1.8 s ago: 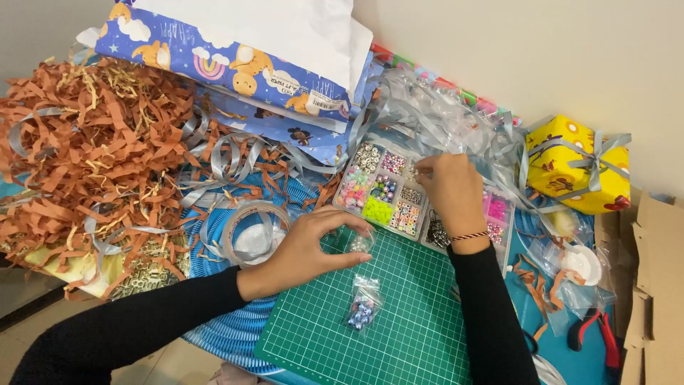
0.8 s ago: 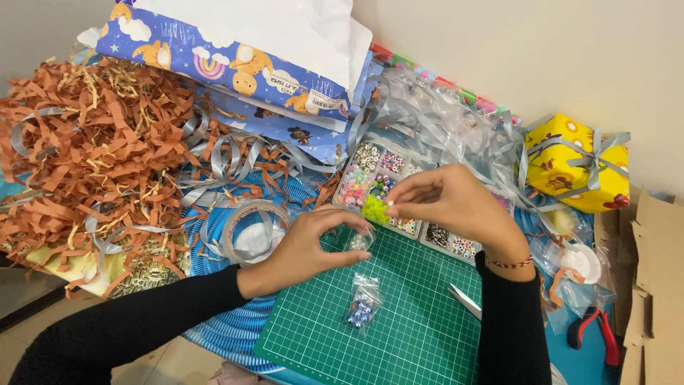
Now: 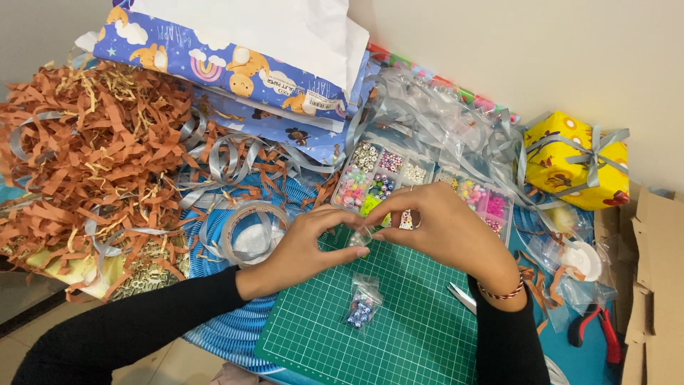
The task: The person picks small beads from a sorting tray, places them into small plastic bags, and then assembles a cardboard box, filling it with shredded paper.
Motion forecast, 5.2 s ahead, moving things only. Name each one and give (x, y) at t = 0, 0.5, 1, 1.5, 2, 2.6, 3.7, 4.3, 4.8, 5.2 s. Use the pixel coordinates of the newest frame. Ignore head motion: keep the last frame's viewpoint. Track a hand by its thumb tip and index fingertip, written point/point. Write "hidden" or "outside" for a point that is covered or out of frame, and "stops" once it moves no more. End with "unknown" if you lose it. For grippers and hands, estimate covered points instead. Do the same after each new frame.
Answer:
small bag of white beads: (358, 238) (351, 239) (350, 246) (356, 256) (356, 260) (356, 267) (387, 282) (399, 304) (394, 304) (399, 299)
small bag of blue beads: (362, 307) (362, 307) (362, 307) (362, 307) (362, 307) (362, 307) (358, 309) (356, 289) (353, 286) (362, 285)
small bag of pastel beads: hidden hidden hidden hidden hidden hidden (366, 310) (373, 305) (375, 306) (380, 304)
left hand: (363, 252)/(365, 225) (348, 227)/(368, 207) (353, 228)/(368, 213) (357, 238)/(366, 247) (360, 244)/(364, 250) (359, 249)/(362, 258) (355, 329)/(362, 306) (348, 358)/(372, 315) (354, 361)/(371, 315) (368, 366)/(377, 314)
right hand: (378, 237)/(365, 228) (374, 220)/(372, 217) (369, 241)/(371, 250) (371, 242)/(375, 250) (366, 253)/(372, 260) (372, 256)/(377, 263) (393, 340)/(385, 281) (391, 373)/(406, 316) (375, 361)/(392, 308) (378, 371)/(390, 308)

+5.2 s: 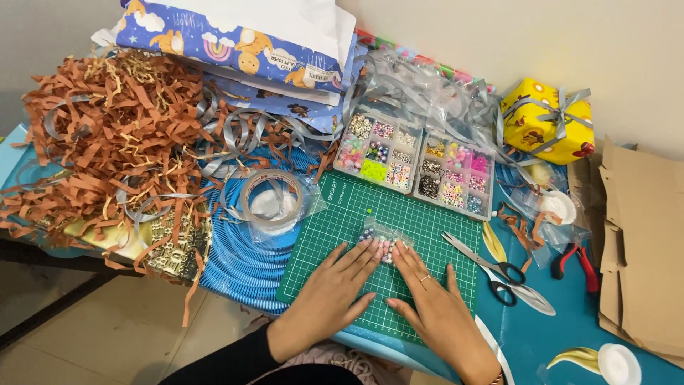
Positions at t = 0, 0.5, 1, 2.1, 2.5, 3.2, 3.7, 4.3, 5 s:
small clear bag for bright pink beads: hidden hidden (547, 230) (420, 227) (409, 229) (398, 252) (401, 263) (393, 263) (407, 243)
left hand: (377, 296)/(381, 253) (360, 266)/(362, 219) (367, 268)/(364, 226) (422, 246)/(434, 209) (415, 245)/(420, 220) (413, 271)/(412, 251) (412, 280)/(419, 260) (407, 273)/(415, 261) (415, 264)/(424, 237)
right hand: (386, 301)/(392, 247) (405, 287)/(429, 231) (555, 235)/(547, 222) (432, 222)/(417, 229) (454, 233)/(424, 233) (411, 267)/(403, 261) (419, 277)/(406, 282) (423, 292)/(400, 270) (505, 168)/(497, 170)

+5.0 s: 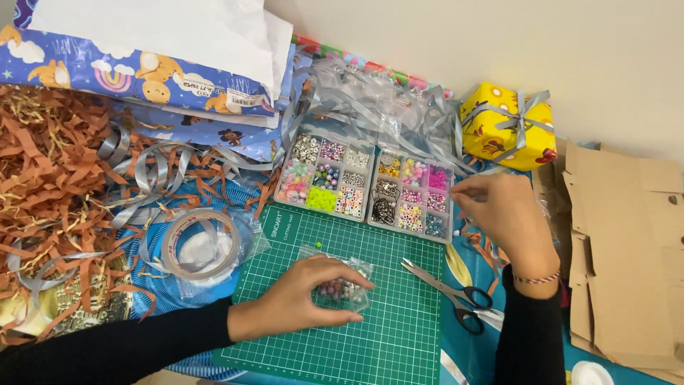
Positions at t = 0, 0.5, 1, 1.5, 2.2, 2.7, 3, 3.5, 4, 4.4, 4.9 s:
small clear bag for bright pink beads: (351, 296) (354, 272) (355, 272) (355, 273) (354, 273) (351, 269) (343, 259) (337, 253) (337, 256) stops
pinch of bright pink beads: hidden hidden hidden hidden hidden hidden hidden (441, 174) (422, 182) (348, 237) (347, 247)
left hand: (359, 322)/(370, 287) (354, 295)/(362, 258) (354, 294)/(362, 261) (355, 296)/(360, 260) (354, 297)/(359, 262) (355, 291)/(358, 259) (351, 279)/(355, 247) (347, 270)/(350, 242) (347, 272)/(349, 247) stops
right hand: (458, 195)/(451, 196) (443, 219)/(439, 226) (427, 208)/(424, 208) (425, 217)/(417, 208) (442, 182)/(438, 170) (436, 184)/(435, 177) (439, 180)/(434, 175) (445, 171)/(442, 165) (424, 184)/(421, 176) (356, 241)/(345, 232) (349, 254)/(335, 245)

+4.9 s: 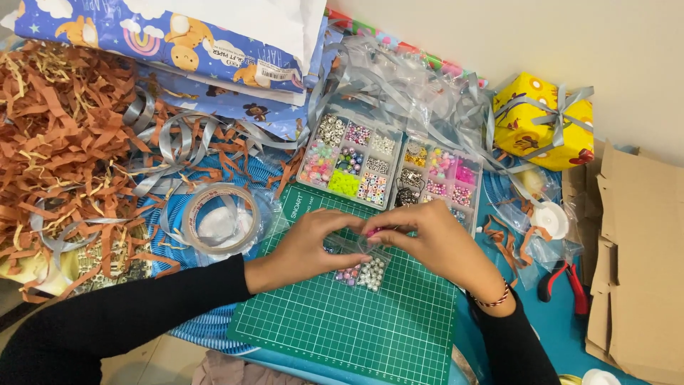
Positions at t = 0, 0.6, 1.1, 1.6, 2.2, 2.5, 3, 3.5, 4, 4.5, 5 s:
pinch of bright pink beads: hidden hidden hidden hidden hidden hidden hidden hidden hidden (457, 168) (383, 233)
right hand: (373, 239)/(360, 229) (373, 242)/(359, 239) (375, 246)/(361, 235) (381, 244)/(365, 238) (376, 244)/(355, 227) (377, 245)/(355, 226) (462, 181)/(458, 172) (459, 173)/(455, 162) (459, 171)/(456, 164) (456, 174)/(454, 162) (384, 240)/(371, 227)

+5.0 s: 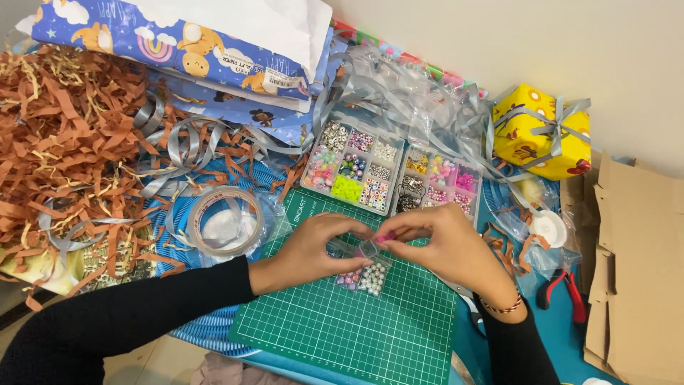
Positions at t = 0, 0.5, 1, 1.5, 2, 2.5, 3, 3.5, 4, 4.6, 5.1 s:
pinch of bright pink beads: hidden hidden hidden hidden hidden hidden (465, 177) (378, 246) (377, 247) hidden hidden
right hand: (386, 245)/(374, 232) (387, 248)/(372, 237) (380, 249)/(367, 241) (399, 231)/(384, 226) (477, 175)/(470, 167) (459, 180)/(452, 172) (468, 179)/(463, 169) (382, 250)/(369, 243) (385, 249)/(367, 237) (426, 305)/(455, 291) (420, 286)/(450, 281)

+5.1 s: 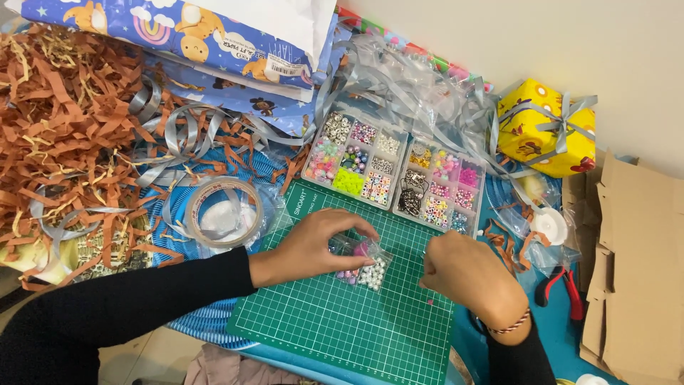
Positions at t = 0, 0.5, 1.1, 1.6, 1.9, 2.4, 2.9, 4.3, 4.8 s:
pinch of bright pink beads: hidden hidden hidden hidden hidden (462, 174) (374, 246) hidden hidden
pinch of bright pink beads: hidden hidden hidden hidden hidden hidden hidden (475, 171) (387, 244)
right hand: (420, 281)/(450, 276) (404, 285)/(413, 292) (390, 239)/(388, 242) (472, 180)/(469, 174) (465, 176)/(464, 170) (464, 175)/(462, 175) (373, 251)/(381, 252) (477, 172)/(475, 167) (383, 254)/(375, 249)

